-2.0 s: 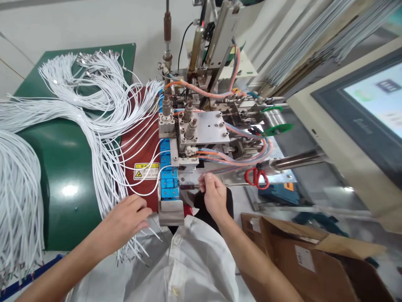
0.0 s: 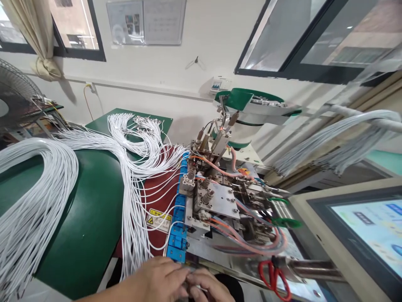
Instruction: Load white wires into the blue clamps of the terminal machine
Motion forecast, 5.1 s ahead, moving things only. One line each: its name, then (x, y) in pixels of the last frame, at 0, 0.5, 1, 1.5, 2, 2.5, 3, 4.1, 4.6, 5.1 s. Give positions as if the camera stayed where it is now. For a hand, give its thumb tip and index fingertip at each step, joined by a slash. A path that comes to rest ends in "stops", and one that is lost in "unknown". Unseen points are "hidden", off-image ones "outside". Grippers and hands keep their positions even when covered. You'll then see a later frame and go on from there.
white wire: (187, 273) (192, 263) (193, 252) (189, 251) (187, 257) (188, 254) (188, 253) (180, 241) stops
left hand: (183, 281)/(189, 268) (188, 262)/(195, 269) (191, 256)/(198, 256) (187, 253)/(191, 254) (185, 258)/(188, 268) (185, 256)/(186, 262) (185, 254)/(186, 259) (172, 240)/(176, 245) (170, 241)/(176, 246) (170, 243)/(178, 247)

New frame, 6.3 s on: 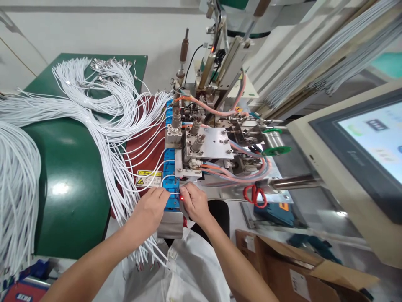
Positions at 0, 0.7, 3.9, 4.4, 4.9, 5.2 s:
white wire: (173, 194) (170, 194) (157, 178) stops
looped bundle of white wires with terminals: (124, 94) (124, 94) (116, 100) (113, 97) (116, 98) (116, 99)
left hand: (161, 200)/(169, 202) (161, 198)/(168, 199) (143, 106)/(140, 94) (134, 96)/(130, 89) (137, 103)/(138, 97) (134, 116)/(124, 102)

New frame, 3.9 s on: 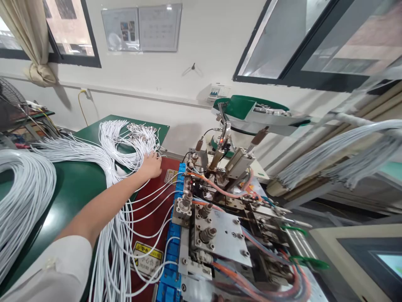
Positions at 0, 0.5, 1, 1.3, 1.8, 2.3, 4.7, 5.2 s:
long bundle of white wires: (113, 178) (113, 178) (113, 178) (113, 178) (123, 204) (122, 213) (122, 186) (120, 198)
left hand: (161, 166)/(161, 155) (156, 157)/(154, 151) (157, 162)/(158, 157) (151, 176)/(146, 162) (119, 246)/(102, 219) unknown

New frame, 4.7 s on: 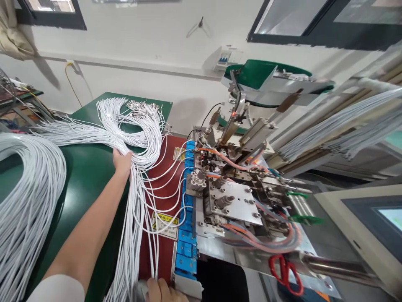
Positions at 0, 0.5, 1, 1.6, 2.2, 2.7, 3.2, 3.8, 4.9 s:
long bundle of white wires: (131, 166) (133, 178) (139, 201) (146, 186) stops
white wire: hidden hidden hidden (165, 268) (196, 288) (202, 271) (202, 261) (199, 256) (197, 254)

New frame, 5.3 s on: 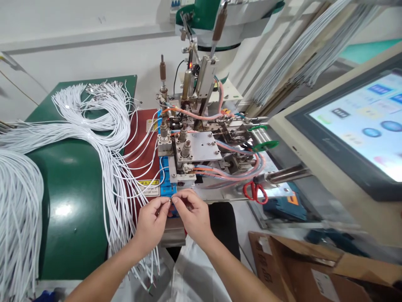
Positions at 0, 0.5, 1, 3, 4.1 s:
white wire: (170, 198) (172, 201) (172, 200) (170, 198) (166, 184)
left hand: (170, 203)/(175, 202) (171, 204)/(175, 211) (170, 203)/(176, 204) (162, 199)/(168, 200) (160, 215)/(166, 210)

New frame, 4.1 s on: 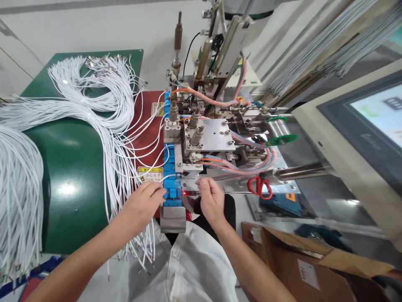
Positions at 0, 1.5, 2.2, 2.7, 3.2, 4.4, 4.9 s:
left hand: (162, 202)/(168, 198) (179, 198)/(183, 196) (180, 197)/(184, 197) (182, 197)/(185, 195) (180, 196)/(182, 196) (176, 196)/(178, 197) (175, 193)/(177, 198)
right hand: (203, 180)/(196, 186) (188, 195)/(185, 196) (187, 193)/(184, 196) (187, 193)/(185, 197) (187, 192)/(184, 194) (181, 193)/(180, 194) (180, 193)/(178, 195)

